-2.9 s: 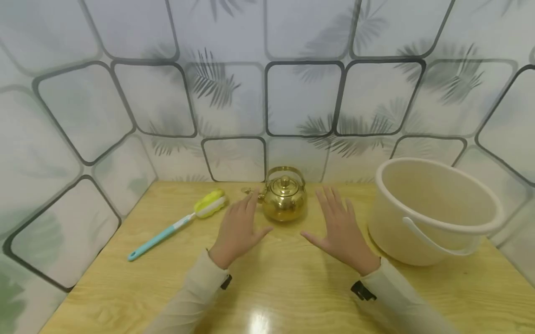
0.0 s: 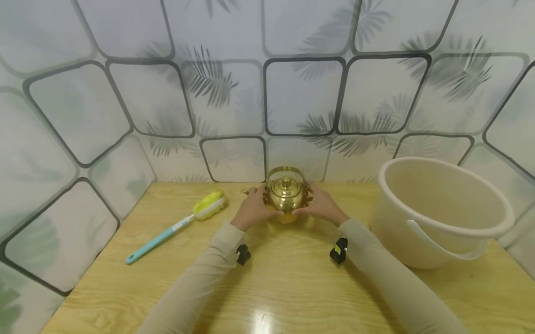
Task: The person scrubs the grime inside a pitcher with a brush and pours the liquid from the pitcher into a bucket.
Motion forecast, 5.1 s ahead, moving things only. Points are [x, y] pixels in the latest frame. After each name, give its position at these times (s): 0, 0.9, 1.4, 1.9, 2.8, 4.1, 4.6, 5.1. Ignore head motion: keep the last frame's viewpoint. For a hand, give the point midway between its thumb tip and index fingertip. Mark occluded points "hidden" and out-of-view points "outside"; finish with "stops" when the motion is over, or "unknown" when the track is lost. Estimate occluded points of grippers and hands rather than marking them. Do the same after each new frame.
gold metal teapot: [286, 200] [283, 197] [277, 218] [271, 238] [260, 245] [260, 250] stops
gold teapot lid with knob: [287, 186] [284, 183] [277, 205] [270, 224] [260, 231] [259, 230] stops
left hand: [275, 197] [270, 196] [263, 220] [256, 239] [246, 245] [234, 228] stops
right hand: [296, 195] [293, 194] [288, 216] [282, 236] [272, 241] [282, 218] [262, 211] [253, 226]

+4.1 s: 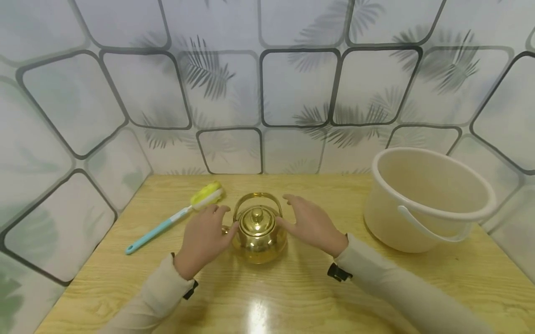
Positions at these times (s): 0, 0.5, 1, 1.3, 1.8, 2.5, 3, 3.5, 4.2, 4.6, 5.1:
gold teapot lid with knob: [257, 219] [257, 219] [254, 221] [253, 221] [253, 221] [256, 215] [271, 201] [284, 189] [283, 177] stops
right hand: [279, 207] [260, 201] [252, 215] [252, 218] [251, 217] [256, 210] [270, 195] [281, 182] [280, 172] stops

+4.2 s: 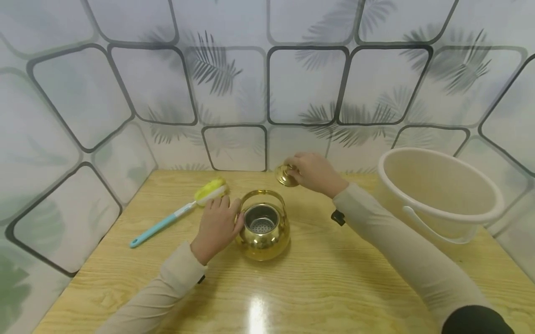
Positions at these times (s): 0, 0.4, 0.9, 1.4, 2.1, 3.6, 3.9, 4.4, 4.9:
gold teapot lid with knob: [288, 175] [288, 172] [289, 173] [293, 175] [296, 178] [296, 187] stops
right hand: [285, 170] [285, 167] [288, 167] [290, 170] [295, 172] [296, 183] stops

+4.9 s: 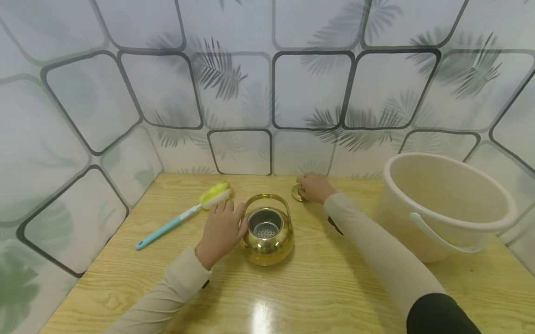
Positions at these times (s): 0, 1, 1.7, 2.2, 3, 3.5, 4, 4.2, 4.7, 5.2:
right hand: [299, 186] [286, 186] [269, 225] [268, 239] [270, 239] [272, 233] [274, 232] stops

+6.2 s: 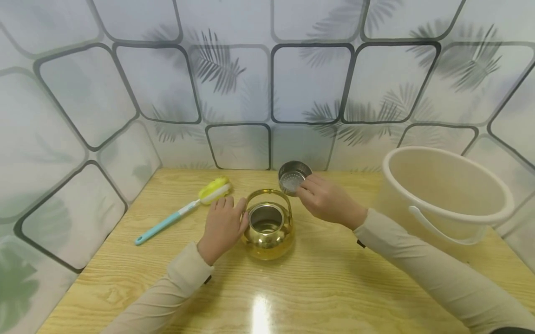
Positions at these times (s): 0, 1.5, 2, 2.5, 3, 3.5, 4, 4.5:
steel tea strainer basket: [294, 178] [324, 174] [325, 179] [326, 181] stops
right hand: [300, 192] [321, 181] [323, 187] [322, 189] [325, 191] [324, 186] [321, 182] [306, 191]

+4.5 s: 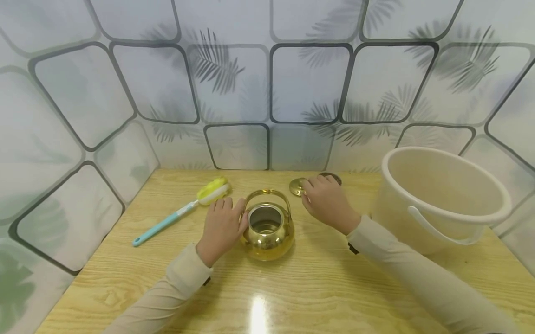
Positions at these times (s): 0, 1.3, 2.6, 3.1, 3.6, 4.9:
left hand: [243, 211] [244, 211] [244, 206] [220, 199] [199, 197] [185, 210]
right hand: [305, 191] [290, 212] stops

